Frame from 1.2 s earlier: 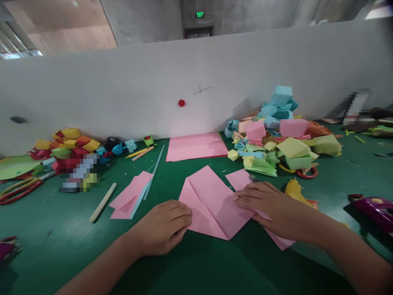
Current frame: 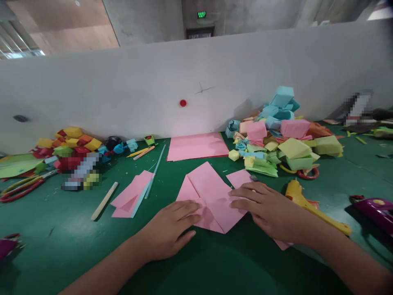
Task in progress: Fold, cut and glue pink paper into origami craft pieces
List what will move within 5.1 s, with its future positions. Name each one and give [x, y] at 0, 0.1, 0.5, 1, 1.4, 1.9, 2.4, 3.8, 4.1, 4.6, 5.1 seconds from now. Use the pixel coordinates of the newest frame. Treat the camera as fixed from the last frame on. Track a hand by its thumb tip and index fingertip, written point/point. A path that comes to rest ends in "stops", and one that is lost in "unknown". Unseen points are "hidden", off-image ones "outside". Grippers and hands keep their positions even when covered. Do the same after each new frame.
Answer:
folded pink origami paper: [209, 198] [209, 198] [210, 197] [210, 199] [210, 201] [211, 214] [211, 210] [208, 209] stops
left hand: [192, 230]/[202, 221] [192, 230]/[202, 220] [193, 232]/[203, 216] [193, 232]/[200, 220] [190, 229]/[194, 225] [194, 238]/[200, 229] [200, 241]/[209, 231] [207, 274]/[220, 238] [207, 275]/[224, 249] [208, 273]/[228, 255] [207, 274]/[227, 254]
right hand: [256, 212]/[230, 208] [255, 208]/[231, 204] [252, 201]/[233, 202] [251, 209]/[230, 210] [246, 221]/[224, 211] [246, 245]/[225, 240] [222, 226]/[226, 224] [217, 209]/[213, 209] [217, 209]/[214, 209] [215, 209]/[214, 208] [226, 238]/[212, 196]

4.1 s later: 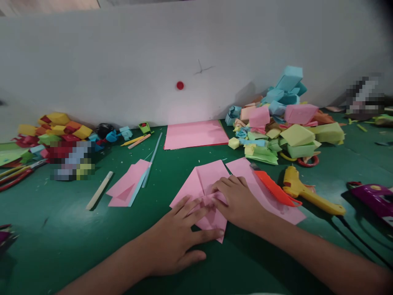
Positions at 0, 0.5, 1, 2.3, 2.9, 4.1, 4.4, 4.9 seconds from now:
left hand: [205, 259]/[222, 235] [206, 258]/[226, 240] [206, 258]/[225, 240] [205, 258]/[225, 240] [201, 255]/[218, 244] [188, 220]/[206, 213] [190, 225]/[200, 211] [186, 213]/[196, 209]
right hand: [215, 196]/[212, 197] [214, 196]/[212, 196] [224, 224]/[210, 184] [227, 217]/[214, 179] [243, 183]/[223, 174] [233, 203]/[213, 201] [228, 209]/[214, 213] [225, 208]/[210, 193]

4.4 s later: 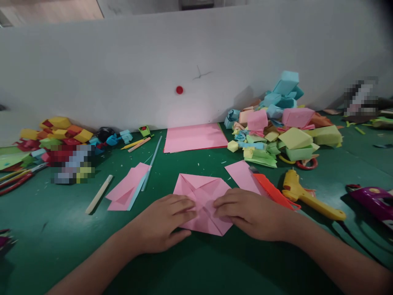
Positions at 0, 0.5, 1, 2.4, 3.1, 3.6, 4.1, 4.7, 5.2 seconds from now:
folded pink origami paper: [204, 203] [204, 200] [207, 205] [209, 198] [207, 201] [205, 195] [205, 192] stops
left hand: [189, 230]/[199, 215] [185, 217]/[195, 213] [195, 236]/[200, 206] [191, 220]/[202, 216] [208, 261]/[213, 216] [209, 238]/[210, 212] [192, 206]/[200, 196] [194, 212]/[200, 207] [184, 207]/[198, 209]
right hand: [228, 213]/[213, 217] [224, 212]/[209, 197] [225, 210]/[213, 203] [225, 217]/[213, 210] [225, 223]/[211, 211] [226, 229]/[211, 216] [219, 208]/[209, 197] [219, 206]/[212, 211] [217, 208]/[209, 208]

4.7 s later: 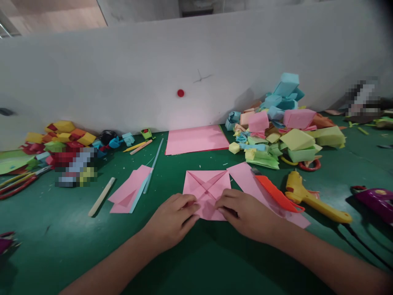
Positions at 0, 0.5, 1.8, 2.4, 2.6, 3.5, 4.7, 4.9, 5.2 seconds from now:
left hand: [196, 215]/[202, 210] [186, 209]/[201, 211] [185, 216]/[187, 222] [179, 213]/[186, 215] [177, 214]/[184, 218] [184, 217]/[189, 217] [175, 225]/[190, 220] stops
right hand: [221, 208]/[215, 214] [219, 211]/[211, 211] [220, 218]/[212, 212] [225, 221]/[213, 209] [224, 223]/[213, 210] [223, 223]/[213, 207] [187, 288]/[187, 226] [184, 281]/[185, 222] [188, 274]/[188, 219]

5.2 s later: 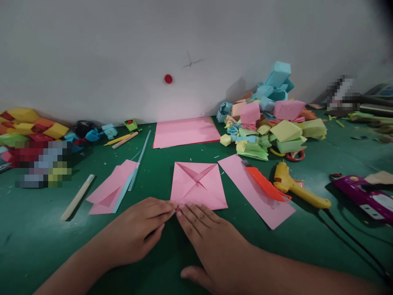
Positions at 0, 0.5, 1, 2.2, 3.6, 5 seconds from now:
left hand: [162, 223]/[178, 217] [161, 222]/[179, 216] [161, 222]/[179, 216] [165, 218]/[177, 215] [158, 234]/[170, 218] [181, 218]/[182, 223]
right hand: [178, 277]/[178, 217] [202, 267]/[194, 215] [222, 255]/[208, 215] [236, 228]/[224, 221] [234, 220]/[229, 226] [230, 212]/[216, 212]

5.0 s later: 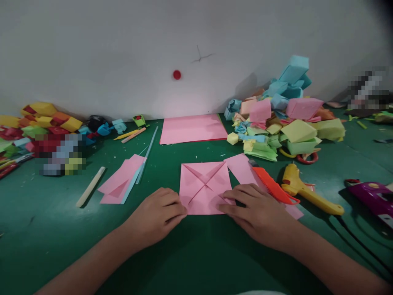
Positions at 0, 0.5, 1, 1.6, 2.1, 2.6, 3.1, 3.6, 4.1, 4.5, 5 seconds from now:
folded pink origami paper: [206, 187] [202, 184] [201, 183] [201, 183] [202, 182] [202, 183] [201, 183] [207, 198] [208, 200] stops
left hand: [184, 212]/[185, 217] [178, 225]/[187, 218] [170, 222]/[185, 215] [176, 223]/[188, 218] [175, 222]/[189, 218] [175, 221]/[189, 217] [178, 217]/[188, 217] [188, 227]/[196, 225] [191, 232]/[204, 209] [196, 235]/[207, 208] [200, 243]/[208, 203]
right hand: [233, 210]/[219, 208] [201, 265]/[192, 217] [201, 260]/[192, 213] [202, 239]/[195, 211] [246, 214]/[230, 204] [248, 213]/[231, 201] [239, 206]/[234, 208] [217, 220]/[205, 188] [216, 227]/[206, 191] [216, 231]/[205, 193] [214, 230]/[204, 194]

